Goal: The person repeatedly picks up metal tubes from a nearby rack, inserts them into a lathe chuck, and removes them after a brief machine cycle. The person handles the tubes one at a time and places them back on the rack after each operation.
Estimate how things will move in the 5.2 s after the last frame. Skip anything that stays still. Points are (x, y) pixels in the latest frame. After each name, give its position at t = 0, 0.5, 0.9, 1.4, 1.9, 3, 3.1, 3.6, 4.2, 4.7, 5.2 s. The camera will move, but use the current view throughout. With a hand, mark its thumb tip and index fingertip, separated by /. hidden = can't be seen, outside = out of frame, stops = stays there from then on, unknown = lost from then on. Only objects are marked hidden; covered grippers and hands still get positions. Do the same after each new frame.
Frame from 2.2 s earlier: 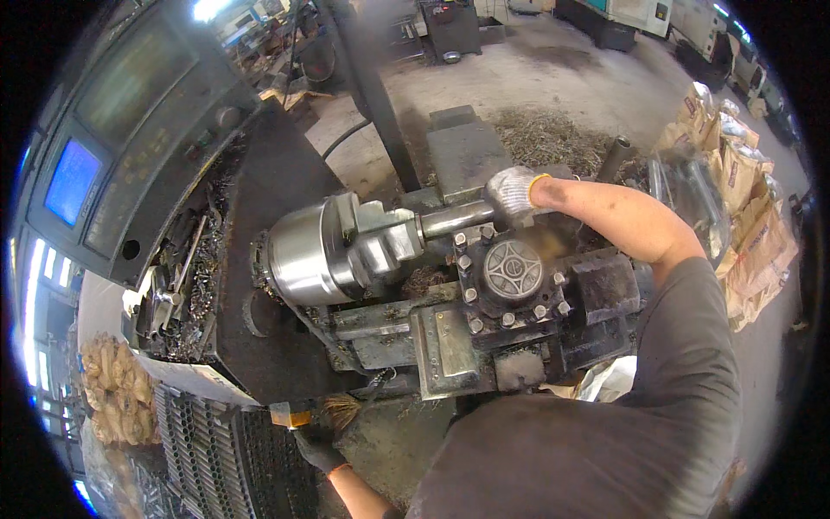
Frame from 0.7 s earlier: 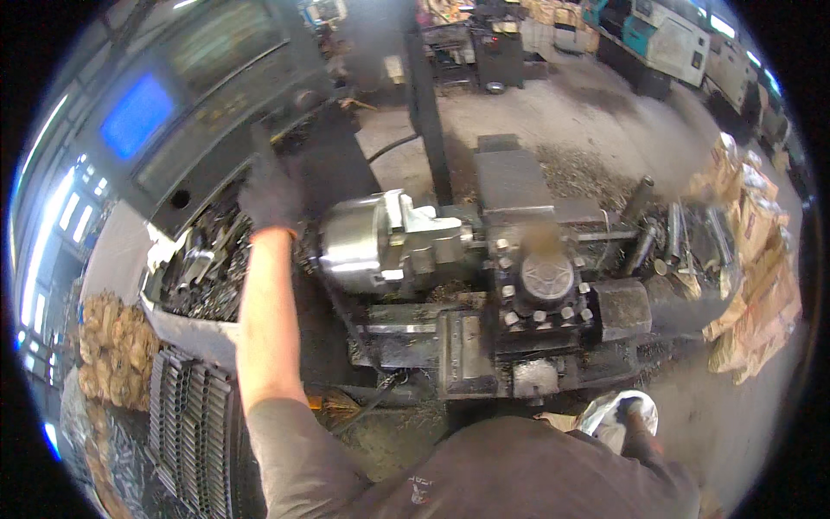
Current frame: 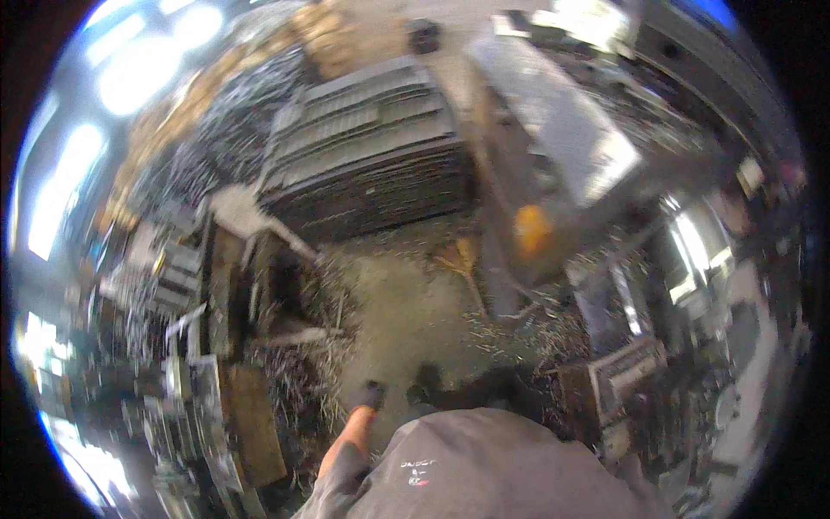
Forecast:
steel tube: hidden hidden hidden hidden hidden (350, 151) (325, 192) (240, 398) (184, 474) stops
steel tube: hidden hidden hidden hidden hidden (359, 142) (330, 169) (244, 357) (178, 434) stops
left hand: (383, 385)/(382, 388) outside outside outside (311, 388)/(315, 393) (325, 309)/(329, 316) (311, 279)/(325, 286) (240, 405)/(247, 398) (193, 460)/(191, 465) (230, 499)/(219, 502) (214, 463)/(208, 460)
right hand: (603, 427)/(605, 427) (483, 343)/(483, 339) (411, 330)/(409, 328) (438, 337)/(436, 338) (424, 295)/(436, 286) (370, 157)/(367, 162) (348, 191)/(344, 197) (276, 357)/(273, 353) (203, 445)/(194, 442) (193, 395)/(190, 394) (165, 455)/(160, 435)

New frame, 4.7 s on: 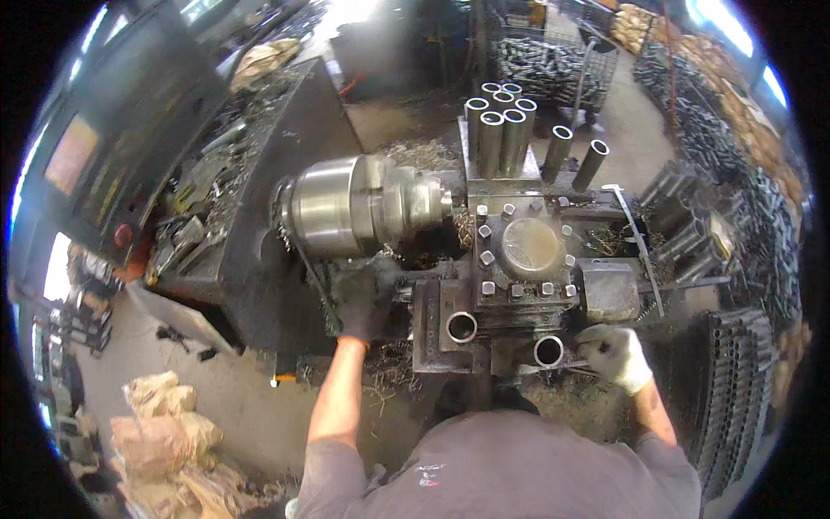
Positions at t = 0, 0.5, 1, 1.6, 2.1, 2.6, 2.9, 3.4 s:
steel tube: (462, 328) (462, 328) (462, 328) (462, 328) (462, 328) (462, 328) (462, 328) (427, 306)
steel tube: (447, 201) (447, 201) (447, 201) hidden hidden (458, 205) (506, 209) (512, 203)
left hand: (384, 295)/(373, 267) (439, 263)/(441, 246) (391, 332)/(382, 308) (460, 207)/(460, 179) (452, 214)/(451, 187) (454, 216)/(447, 190) (449, 208)/(451, 186) (463, 315)/(454, 303)
right hand: (584, 352)/(584, 337) (463, 220)/(487, 187) (509, 89)/(516, 67) (467, 222)/(462, 219) (493, 223)/(483, 224) (496, 216)/(477, 223) (541, 221)/(529, 218) (509, 180)/(499, 165)

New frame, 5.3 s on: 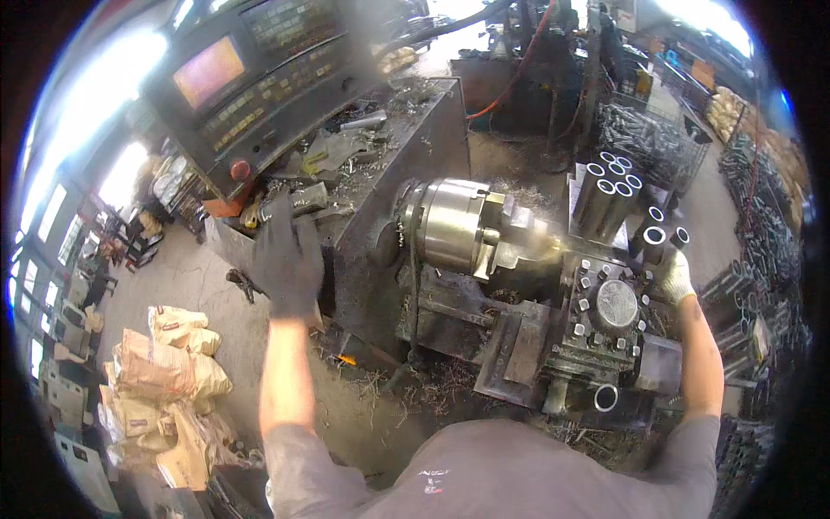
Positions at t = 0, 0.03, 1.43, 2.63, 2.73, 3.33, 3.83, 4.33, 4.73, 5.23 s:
steel tube: (654, 247) (662, 245) outside hidden hidden hidden hidden hidden hidden hidden
left hand: (300, 234)/(276, 217) (302, 200)/(273, 175) outside unknown
right hand: (645, 265)/(649, 254) (651, 262)/(658, 252) outside unknown

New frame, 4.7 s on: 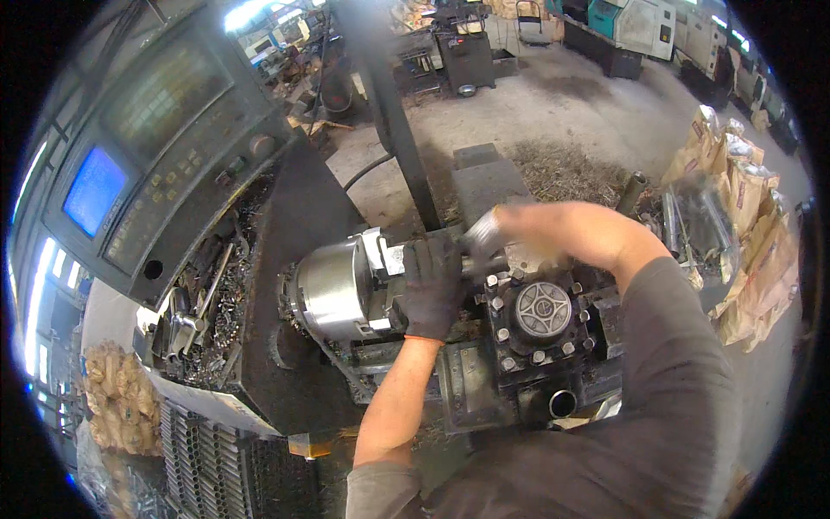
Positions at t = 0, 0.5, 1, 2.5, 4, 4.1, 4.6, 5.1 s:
steel tube: (469, 265) (680, 291) hidden hidden hidden hidden hidden hidden
left hand: (469, 280)/(453, 246) (443, 305)/(430, 268) (369, 301)/(335, 256) (302, 460)/(292, 458) outside outside outside outside
right hand: (496, 274)/(485, 263) (656, 316)/(668, 288) (574, 415)/(577, 371) (551, 248)/(539, 213) (471, 423)/(468, 420) (454, 427)/(450, 428) (426, 478)/(426, 476) (429, 493)/(428, 488)

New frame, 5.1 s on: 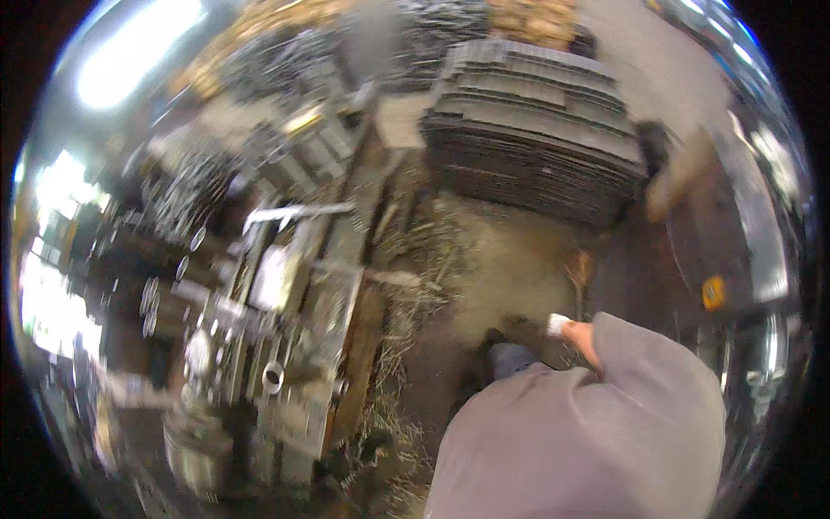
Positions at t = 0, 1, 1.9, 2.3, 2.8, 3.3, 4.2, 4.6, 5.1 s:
steel tube: hidden hidden hidden hidden hidden hidden (222, 352) (235, 313) (231, 314)
steel tube: hidden hidden (431, 308) (283, 446) (265, 422) (261, 415) (261, 415) (261, 415) (186, 403)
steel tube: hidden (557, 100) (427, 290) (255, 237) (185, 287) (174, 292) stops
left hand: (320, 487)/(309, 492) (487, 256)/(475, 258) (423, 317)/(419, 314) (309, 430)/(292, 437) (298, 407)/(281, 409) (316, 443)/(290, 448) (204, 368)/(192, 361) (228, 390)/(203, 390) (177, 419)/(173, 415)
right hand: (543, 334)/(547, 334) (549, 118)/(558, 112) (474, 304)/(450, 302) (289, 246)/(276, 237) (201, 298)/(197, 279) (225, 374)/(223, 376) (229, 348)/(229, 357) (251, 285)/(244, 284) (195, 376)/(185, 371)

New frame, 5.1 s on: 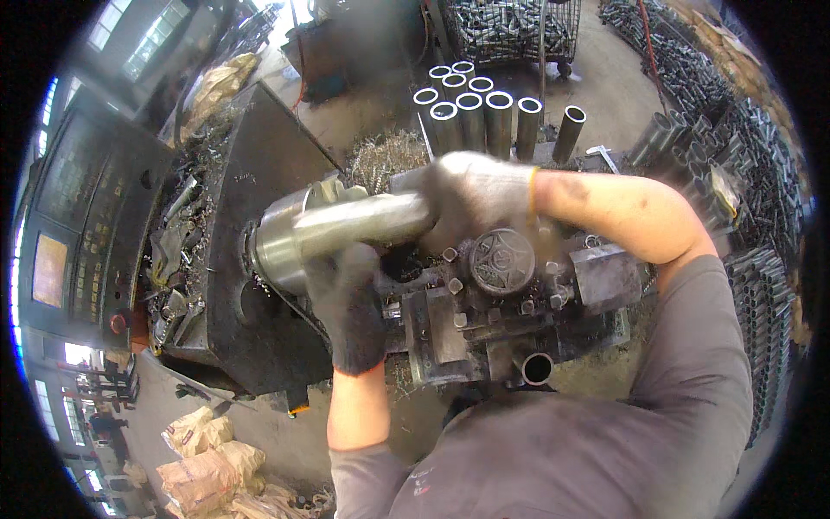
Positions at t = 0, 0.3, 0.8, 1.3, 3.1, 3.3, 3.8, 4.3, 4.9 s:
steel tube: (496, 196) (498, 198) (501, 200) (575, 135) outside stops
steel tube: (363, 223) (447, 208) (415, 207) hidden hidden hidden hidden hidden hidden
left hand: (351, 265)/(338, 228) (302, 399)/(317, 390) (289, 416)/(302, 417) (154, 300)/(123, 292) outside outside outside (546, 482)/(550, 478) outside
right hand: (431, 244)/(419, 215) (491, 211)/(491, 197) (433, 221)/(415, 212) (566, 155)/(576, 135) outside outside outside outside outside

